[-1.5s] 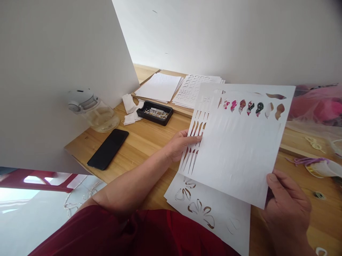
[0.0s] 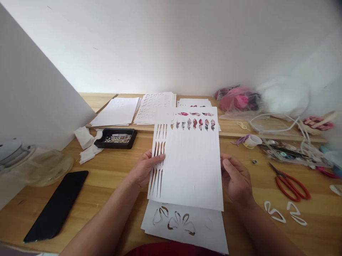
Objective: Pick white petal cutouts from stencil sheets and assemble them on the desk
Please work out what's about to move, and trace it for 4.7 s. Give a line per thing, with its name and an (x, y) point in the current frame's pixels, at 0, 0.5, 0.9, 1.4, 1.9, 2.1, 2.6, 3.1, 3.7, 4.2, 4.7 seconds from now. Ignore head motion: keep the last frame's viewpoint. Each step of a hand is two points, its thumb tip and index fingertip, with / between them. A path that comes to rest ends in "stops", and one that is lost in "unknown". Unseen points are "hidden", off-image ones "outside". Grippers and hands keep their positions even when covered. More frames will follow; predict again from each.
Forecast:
white stencil sheet with leaf and thin strip cutouts: (187, 156) (193, 165) (193, 166) (194, 162) (194, 163) (193, 163) (193, 163) (195, 164) (195, 165) (194, 163) (195, 162)
left hand: (165, 157)/(164, 153) (171, 162)/(170, 158) stops
right hand: (224, 160)/(218, 156) (226, 156)/(225, 159) (227, 157)/(226, 158) (224, 159)/(224, 157) (224, 160)/(223, 157) (225, 159)/(222, 157) (223, 160)/(221, 156) (223, 158)/(216, 154) stops

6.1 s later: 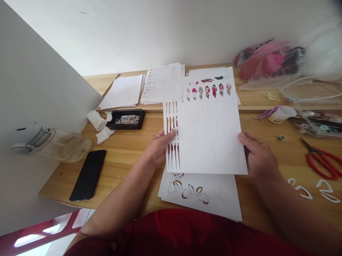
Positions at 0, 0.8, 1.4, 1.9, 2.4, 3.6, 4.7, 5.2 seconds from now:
white stencil sheet with leaf and thin strip cutouts: (204, 124) (200, 125) (200, 125) (200, 128) (199, 128) (201, 134) (223, 122) (227, 120)
left hand: (176, 131)/(176, 127) (173, 129)/(174, 125) (173, 129)/(175, 125) (164, 122)/(176, 124) (164, 122)/(174, 123) (168, 125)/(177, 124) (176, 139)/(186, 127) (189, 157)/(193, 137)
right hand: (237, 135)/(236, 132) (235, 135)/(233, 132) (234, 136)/(232, 132) (230, 137)/(232, 132) (231, 136)/(231, 132) (236, 134)/(230, 133) unknown

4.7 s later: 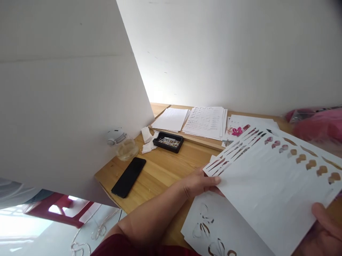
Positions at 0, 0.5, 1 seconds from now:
white stencil sheet with leaf and thin strip cutouts: (275, 181) (280, 181) (255, 147)
left hand: (218, 177)/(227, 169) (229, 202)/(234, 182) (215, 166)/(212, 161)

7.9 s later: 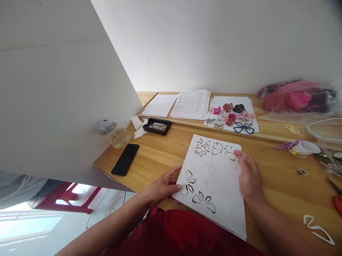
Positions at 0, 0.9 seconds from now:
stack of white stencil sheets with flower petal cutouts: (213, 179) (200, 173)
left hand: (184, 187)/(183, 166) (173, 180)/(175, 171)

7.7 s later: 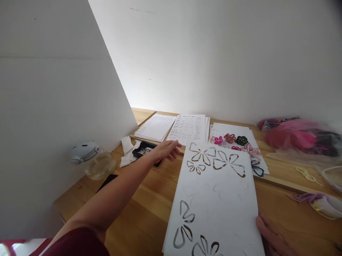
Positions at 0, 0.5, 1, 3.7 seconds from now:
stack of white stencil sheets with flower petal cutouts: (215, 201) (213, 207) (218, 207) (157, 127)
left hand: (179, 140)/(182, 146) (179, 198)/(182, 181) (181, 209)/(185, 191) (150, 130)/(149, 129)
right hand: (260, 213)/(250, 203) (255, 214)/(246, 206) (249, 216)/(241, 198) (249, 215)/(236, 208)

